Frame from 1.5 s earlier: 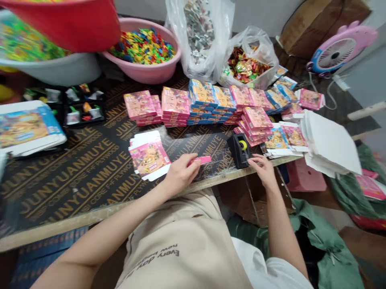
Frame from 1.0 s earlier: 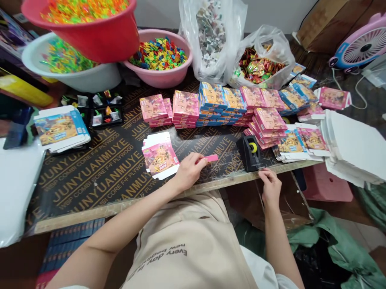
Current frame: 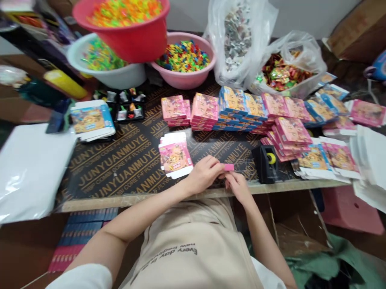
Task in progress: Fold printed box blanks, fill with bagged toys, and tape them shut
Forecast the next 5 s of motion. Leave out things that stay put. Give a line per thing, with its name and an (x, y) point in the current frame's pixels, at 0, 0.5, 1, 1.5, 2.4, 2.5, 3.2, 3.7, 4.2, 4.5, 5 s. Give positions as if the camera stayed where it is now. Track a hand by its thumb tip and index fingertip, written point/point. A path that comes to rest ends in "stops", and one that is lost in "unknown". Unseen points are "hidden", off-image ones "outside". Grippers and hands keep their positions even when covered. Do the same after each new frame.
pink printed toy box: (222, 169) (173, 100) stops
pink printed toy box: (176, 157) (171, 155) (159, 155) (183, 163) (195, 166) (194, 166) (205, 171) (209, 171) (202, 170) (201, 166) (133, 156)
left hand: (219, 171)/(222, 170) (176, 110)/(182, 106) (166, 164)/(173, 145) (191, 173)/(195, 164) (196, 162)/(196, 161) (195, 164)/(195, 162) (192, 175)/(206, 175) (197, 172)/(207, 169) (197, 171)/(205, 166) (201, 172)/(208, 169) (138, 179)/(153, 179)
right hand: (222, 172)/(219, 180) (171, 161)/(172, 144) (169, 155)/(178, 144) (197, 165)/(197, 161) (212, 161)/(210, 160) (212, 164)/(211, 161) (278, 176)/(276, 175) (277, 184)/(275, 187) (213, 181)/(207, 176) (208, 176)/(202, 174) (160, 140)/(160, 127)

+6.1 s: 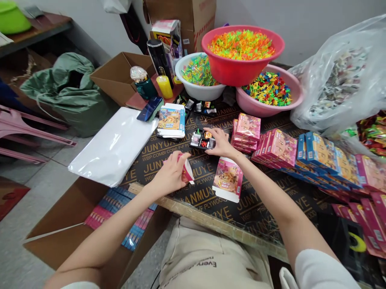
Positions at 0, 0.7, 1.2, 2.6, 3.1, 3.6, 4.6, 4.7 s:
pink printed toy box: (183, 170) (227, 202) (262, 220) (278, 236) (292, 241) (288, 231) (296, 235) (295, 237)
black tray of bagged toys: (203, 140) (255, 212) hidden hidden hidden hidden hidden hidden
left hand: (182, 177)/(192, 154) (231, 216)/(246, 190) (264, 236)/(278, 207) (278, 231)/(274, 229) (294, 245)/(300, 245) (284, 232)/(298, 238) (301, 243)/(302, 241) (302, 241)/(306, 240)
right hand: (207, 151)/(204, 130) (251, 224)/(249, 192) (290, 229)/(278, 218) (293, 234)/(291, 233) (341, 272)/(341, 261) (372, 286)/(365, 287) (302, 248)/(287, 241) (295, 238)/(281, 237)

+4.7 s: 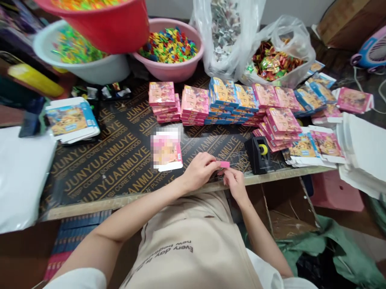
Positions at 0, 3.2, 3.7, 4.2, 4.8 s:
blue printed toy box: (71, 120) (174, 145) (184, 167) (191, 161) (192, 163)
left hand: (216, 166)/(220, 164) (172, 156)/(165, 155) (184, 190)/(192, 149) (183, 160)/(187, 157) (187, 160)/(188, 161)
right hand: (221, 168)/(216, 173) (264, 130)/(270, 122) (186, 167)/(197, 156) (197, 164)/(198, 160) (209, 158)/(204, 161)

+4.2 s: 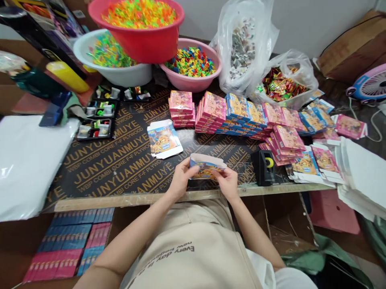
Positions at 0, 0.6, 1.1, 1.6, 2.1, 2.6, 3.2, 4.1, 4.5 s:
blue printed toy box: (206, 166) (209, 168) (211, 170) (213, 169) (227, 169) (230, 170) (240, 184) (227, 163) (197, 172)
black tray of bagged toys: (95, 129) (95, 129) (95, 129) (95, 129) (95, 129) (95, 129) (95, 129) (118, 150) (130, 160)
black tray of bagged toys: (101, 110) (101, 110) (101, 110) (101, 110) (101, 110) (101, 110) (101, 110) (120, 129) (130, 137)
left hand: (201, 165)/(203, 163) (205, 165)/(206, 167) (199, 173)/(208, 171) (209, 173)/(210, 175) (221, 170)/(233, 168) (225, 171)/(234, 167) (232, 184)/(238, 183) (130, 138)/(124, 137) (179, 155)/(180, 151)
right hand: (211, 170)/(211, 166) (225, 165)/(220, 168) (223, 182)/(217, 170) (275, 180)/(274, 179) (274, 187)/(272, 190) (241, 183)/(233, 177) (234, 179)/(236, 169) (233, 173)/(225, 160) (193, 173)/(184, 160)

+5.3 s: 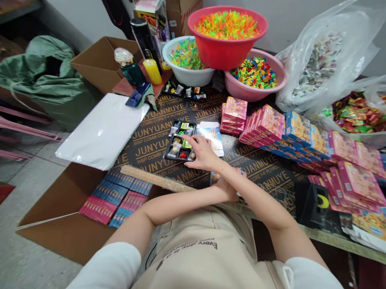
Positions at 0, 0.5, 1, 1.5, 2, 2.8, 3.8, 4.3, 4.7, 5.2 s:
blue printed toy box: (228, 180) (209, 173) (223, 176) (222, 180) (226, 177) (255, 191) (259, 195) (260, 197) (258, 197) (278, 190)
black tray of bagged toys: (182, 150) (259, 167) (253, 181) (247, 188) (249, 178) hidden hidden hidden hidden hidden
left hand: (241, 188)/(244, 174) (211, 183)/(224, 167) (228, 192)/(237, 161) (228, 196)/(243, 170) (234, 192)/(244, 164) (253, 182)/(249, 182) (256, 190)/(251, 190) (259, 194)/(253, 193) (251, 196)/(250, 198) (274, 191)/(282, 189)
right hand: (187, 162)/(182, 136) (261, 181)/(263, 154) (251, 194)/(254, 169) (250, 202)/(246, 175) (260, 182)/(262, 169) (264, 181)/(265, 182) (269, 192)/(270, 192) (272, 196)/(270, 196) (266, 204)/(267, 201) (328, 227)/(325, 224)

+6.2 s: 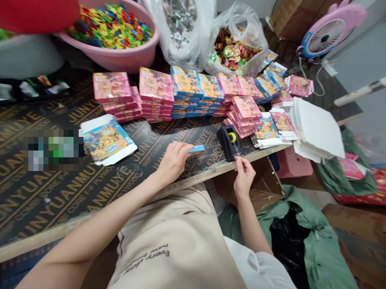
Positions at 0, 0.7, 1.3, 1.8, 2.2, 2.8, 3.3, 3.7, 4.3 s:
blue printed toy box: (192, 150) (192, 151) (211, 78) (204, 79) stops
blue printed toy box: (107, 140) (107, 140) (107, 140) (114, 144) (122, 152) (121, 159) (160, 153) (157, 150) (157, 149)
left hand: (188, 153)/(193, 149) (194, 156)/(195, 156) (145, 154)/(148, 148) (130, 157)/(126, 146) (122, 162)/(102, 148) (123, 178)/(137, 151) (137, 150)/(152, 149) (146, 151)/(150, 144) (151, 144)/(151, 140)
right hand: (236, 159)/(234, 157) (205, 150)/(194, 162) (218, 72)/(215, 74) (121, 144)/(108, 137) (109, 149)/(100, 133) (128, 159)/(130, 132) (172, 146)/(164, 143) (168, 142)/(165, 137) (169, 142)/(169, 139)

